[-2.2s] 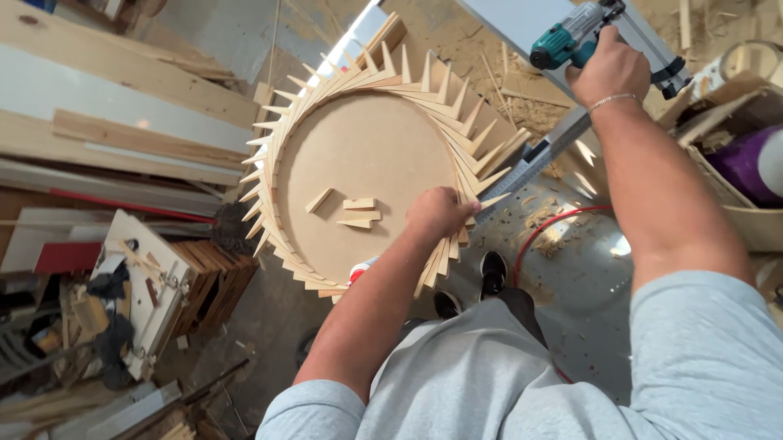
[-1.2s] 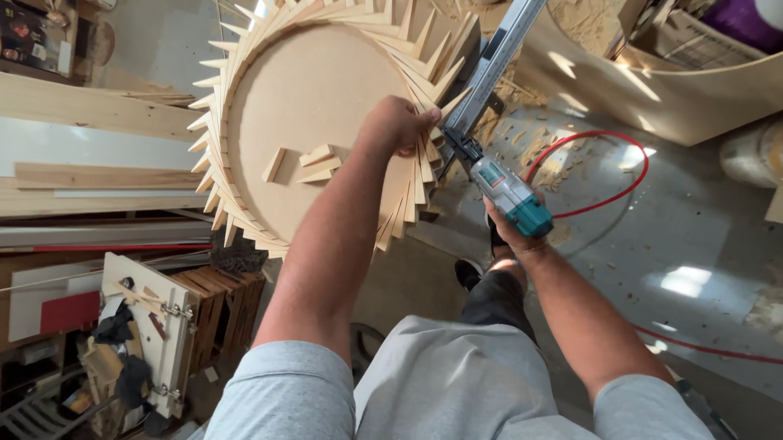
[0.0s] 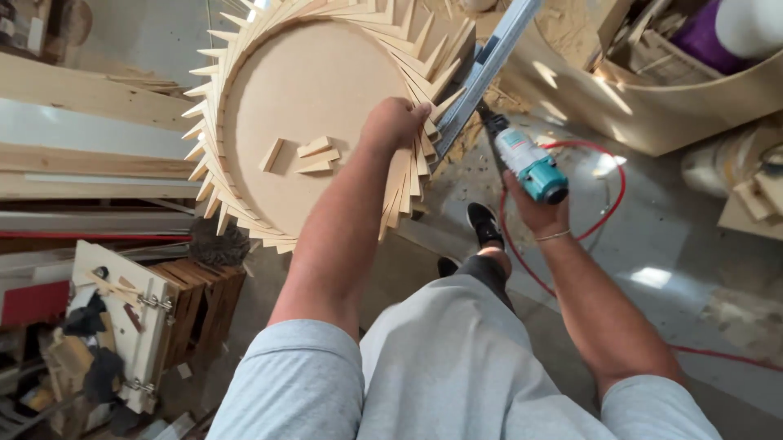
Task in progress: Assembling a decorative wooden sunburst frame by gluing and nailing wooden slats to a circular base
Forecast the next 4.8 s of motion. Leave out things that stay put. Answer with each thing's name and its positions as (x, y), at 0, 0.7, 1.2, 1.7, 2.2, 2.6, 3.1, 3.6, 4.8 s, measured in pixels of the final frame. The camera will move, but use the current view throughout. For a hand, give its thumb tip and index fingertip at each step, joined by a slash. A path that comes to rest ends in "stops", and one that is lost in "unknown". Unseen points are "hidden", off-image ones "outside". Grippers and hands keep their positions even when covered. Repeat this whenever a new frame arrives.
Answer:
teal and silver nail gun: (526, 160) outside outside outside stops
bunch of small wooden wedges: (310, 155) (310, 155) (310, 155) (310, 155) (310, 155) (308, 152) (274, 148) stops
left hand: (435, 107)/(417, 119) (433, 103)/(421, 123) (424, 166)/(429, 176) (346, 248)/(350, 260) (309, 205)/(287, 190) (329, 171)/(316, 142) (283, 164)/(263, 149) (224, 188)/(187, 177) (222, 213)/(229, 220)
right hand: (509, 169)/(525, 163) outside outside outside (440, 140)/(440, 112) (396, 222)/(397, 203) (434, 249)/(447, 263) (424, 198)/(434, 171) (407, 177)/(409, 159)

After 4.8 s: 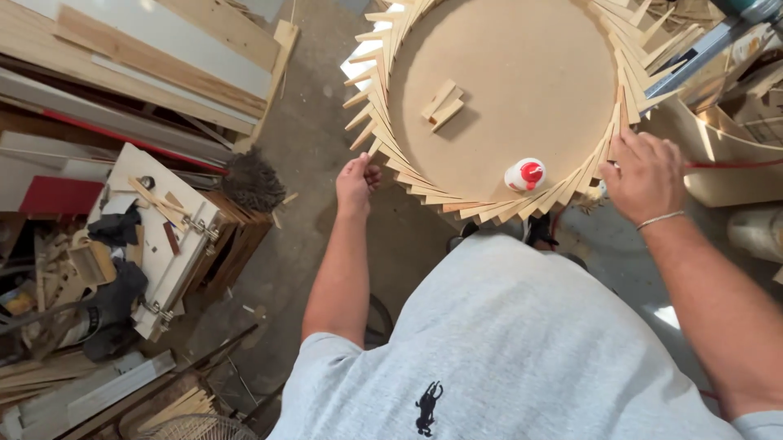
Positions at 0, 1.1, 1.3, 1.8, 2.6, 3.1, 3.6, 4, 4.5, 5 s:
white glue bottle with red cap: (525, 176) (514, 170) (523, 169) (564, 178) (694, 158) outside (756, 157) (770, 202) (634, 205) (590, 200)
bunch of small wooden wedges: (443, 106) (443, 106) (443, 106) (449, 101) (493, 73) (484, 90) stops
left hand: (365, 154)/(369, 163) (455, 193)/(449, 196) (460, 186)/(451, 176) (455, 124)/(436, 101) (502, 92)/(482, 71) (498, 101)/(473, 89) (593, 100)/(591, 66) (598, 103)/(598, 64) (644, 181)/(680, 170) (605, 177)/(615, 166)
right hand: (606, 165)/(616, 149) (502, 192)/(517, 159) (507, 196)/(524, 165) (540, 201)/(564, 178) (688, 178)/(700, 156) outside (761, 149)/(755, 152) outside/(769, 197) (671, 189)/(635, 191) (673, 281)/(637, 221)

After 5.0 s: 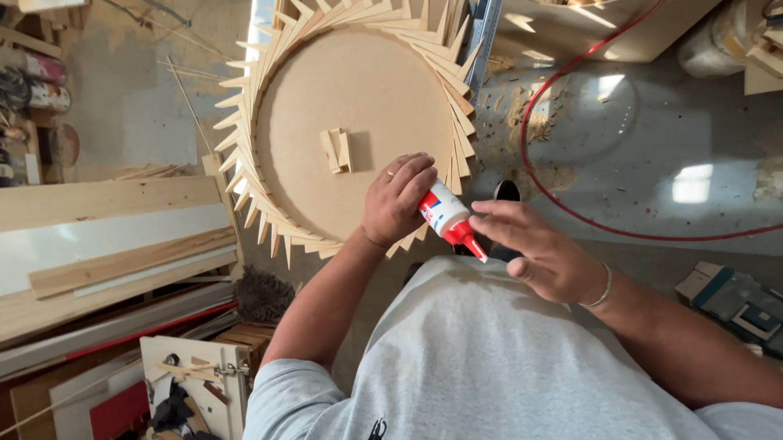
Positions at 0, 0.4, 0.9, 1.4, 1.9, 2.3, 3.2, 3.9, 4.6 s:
white glue bottle with red cap: (443, 210) (447, 216) (448, 224) (397, 173) (384, 148) stops
left hand: (440, 184)/(439, 172) (445, 194)/(443, 180) (442, 228)/(443, 203) (415, 191)/(404, 170) (412, 167)/(397, 154) stops
right hand: (512, 271)/(471, 221) (522, 266)/(472, 242) (527, 233)/(489, 257) (562, 117)/(498, 122) (533, 108)/(475, 116) (514, 104)/(473, 115) (541, 79)/(482, 103) (534, 121)/(498, 127) (482, 160)/(471, 118)

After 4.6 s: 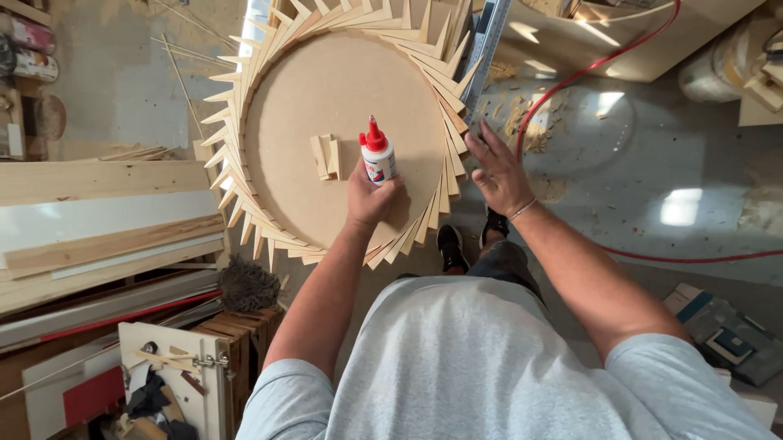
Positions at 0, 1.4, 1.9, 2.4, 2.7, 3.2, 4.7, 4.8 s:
white glue bottle with red cap: (378, 156) (642, 128) (558, 107) (527, 98) (526, 96) (523, 97) (512, 136) (510, 140)
left hand: (406, 180)/(387, 166) (426, 135)/(407, 118) (425, 105)/(403, 75) stops
right hand: (474, 180)/(466, 136) (602, 125)/(653, 94) (544, 101)/(550, 106) (522, 97)/(528, 93) (521, 93)/(523, 89) (521, 92)/(520, 91) (509, 145)/(528, 129) (508, 145)/(528, 131)

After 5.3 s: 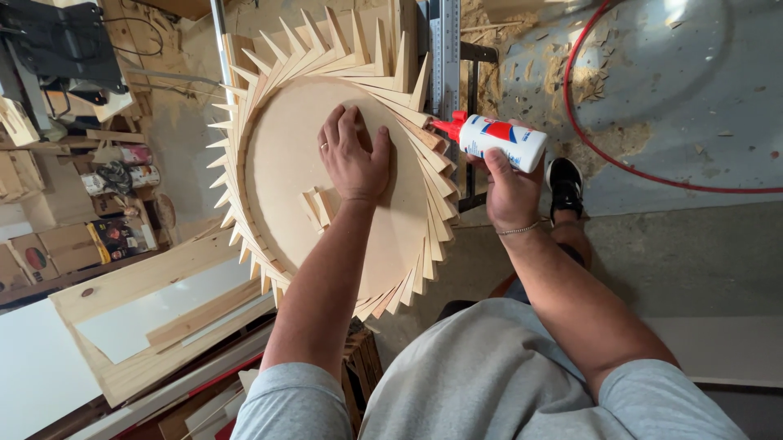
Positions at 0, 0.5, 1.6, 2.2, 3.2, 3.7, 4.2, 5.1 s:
white glue bottle with red cap: (498, 141) (483, 145) (490, 130) (490, 127) (505, 148) (490, 158) (506, 152) (497, 161)
right hand: (492, 150)/(513, 125) (460, 157)/(494, 125) (476, 142)/(500, 111) (481, 138)/(503, 107) (491, 160)/(515, 129) (470, 172)/(496, 139) (496, 162)/(518, 133) (476, 172)/(507, 141)

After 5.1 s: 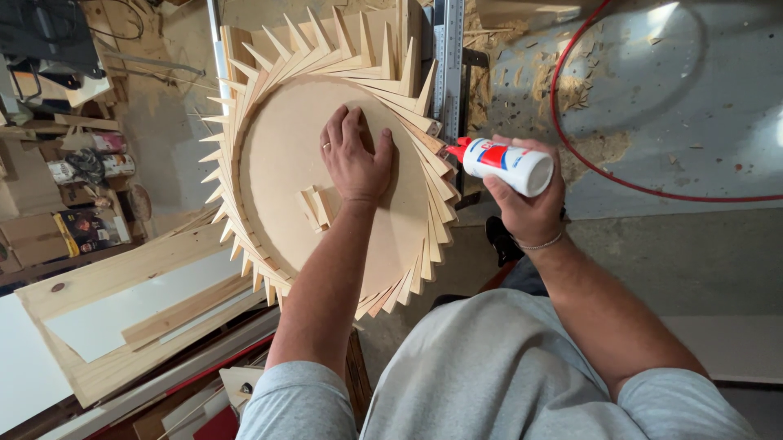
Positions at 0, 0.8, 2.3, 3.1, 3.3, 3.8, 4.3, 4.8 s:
white glue bottle with red cap: (504, 164) (497, 162) (516, 173) (515, 188) (511, 196) (491, 224) (504, 211) (514, 186)
right hand: (484, 173)/(515, 144) (474, 176)/(501, 145) (510, 180)/(522, 154) (501, 195)/(526, 169) (491, 208)/(521, 178) (482, 237)/(496, 211) (486, 224)/(516, 194) (510, 194)/(530, 176)

